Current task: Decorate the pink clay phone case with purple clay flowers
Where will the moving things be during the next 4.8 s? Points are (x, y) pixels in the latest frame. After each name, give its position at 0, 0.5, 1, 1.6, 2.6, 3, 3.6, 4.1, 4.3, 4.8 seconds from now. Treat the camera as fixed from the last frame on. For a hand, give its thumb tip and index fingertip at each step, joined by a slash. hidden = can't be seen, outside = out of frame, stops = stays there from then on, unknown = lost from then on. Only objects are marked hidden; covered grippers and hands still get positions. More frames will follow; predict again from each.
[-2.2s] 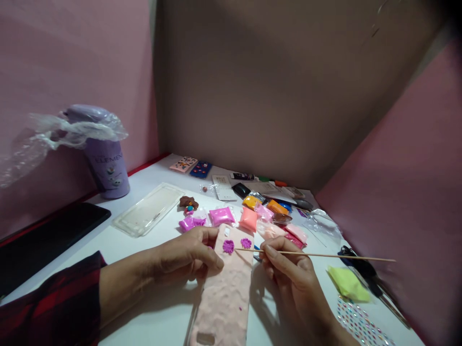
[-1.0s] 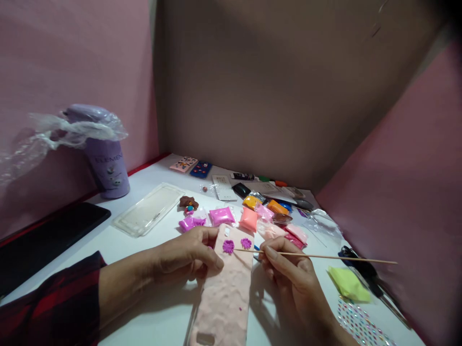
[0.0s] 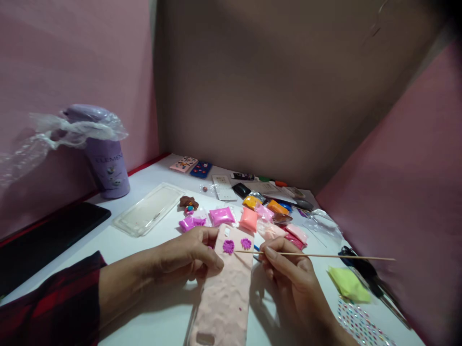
pink clay phone case with purple flowers: (227, 284) (227, 285) (227, 285) (227, 285) (226, 282) (230, 261) (232, 241) (238, 236) (243, 243) (244, 245)
long wooden skewer: (314, 255) (313, 254) (311, 253) (310, 252) (309, 251) (287, 246) (284, 252) (284, 242) (288, 240) (293, 233)
left hand: (225, 272)/(239, 251) (226, 273)/(240, 251) (225, 273)/(241, 250) (224, 273)/(242, 249) (224, 269)/(240, 248) (226, 248)/(232, 232) (223, 228)/(226, 216) (223, 223)/(225, 217) (214, 209)/(216, 222) (222, 218)/(215, 229)
right hand: (266, 244)/(268, 258) (265, 244)/(267, 256) (265, 244)/(266, 255) (264, 244)/(266, 255) (268, 243)/(270, 256) (266, 248)/(268, 261) (283, 230)/(274, 253) (275, 237)/(255, 252) (280, 235)/(266, 251) (282, 230)/(269, 254)

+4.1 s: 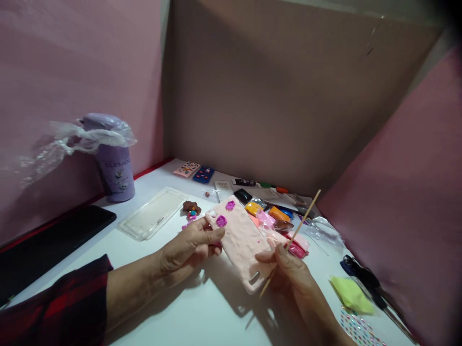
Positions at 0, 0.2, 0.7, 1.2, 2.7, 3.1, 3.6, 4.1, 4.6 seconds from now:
pink clay phone case with purple flowers: (241, 242) (246, 250) (247, 251) (249, 251) (247, 259) stops
long wooden skewer: (287, 250) (290, 248) (295, 241) (342, 260) (328, 281) stops
left hand: (227, 229)/(228, 223) (218, 215)/(220, 228) (226, 224)/(219, 235) (229, 228)/(223, 239) (234, 243)/(233, 246) stops
right hand: (278, 244)/(257, 258) (283, 242)/(269, 258) (284, 238)/(272, 261) (308, 246)/(286, 248) (264, 265)/(272, 280) (264, 263)/(271, 276) stops

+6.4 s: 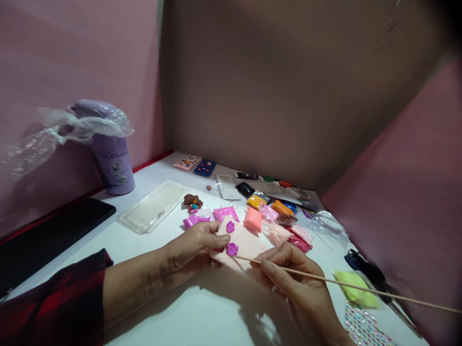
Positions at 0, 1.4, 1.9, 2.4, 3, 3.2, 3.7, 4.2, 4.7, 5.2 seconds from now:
long wooden skewer: (341, 283) (314, 297) (308, 297) (299, 295) stops
right hand: (263, 260)/(267, 270) (262, 270)/(263, 279) (262, 275)/(262, 282) stops

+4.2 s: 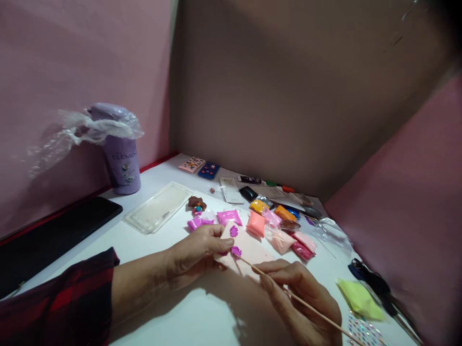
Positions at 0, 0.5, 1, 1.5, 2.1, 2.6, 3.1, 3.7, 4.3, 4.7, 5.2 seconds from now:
pink clay phone case with purple flowers: (253, 257) (253, 257) (253, 257) (253, 257) (252, 259) (253, 261) (253, 264) (254, 269) (254, 270) stops
long wooden skewer: (303, 303) (303, 304) (304, 303) (311, 304) (318, 304) (336, 305) (341, 304) (345, 296) stops
right hand: (267, 281)/(267, 288) (264, 282)/(266, 290) (266, 281)/(268, 289) (270, 282)/(271, 291) (271, 278)/(273, 288) (276, 275)/(279, 288) (275, 274)/(278, 285) (277, 269)/(280, 283) (276, 268)/(281, 281) (274, 267)/(278, 281) (277, 268)/(283, 284)

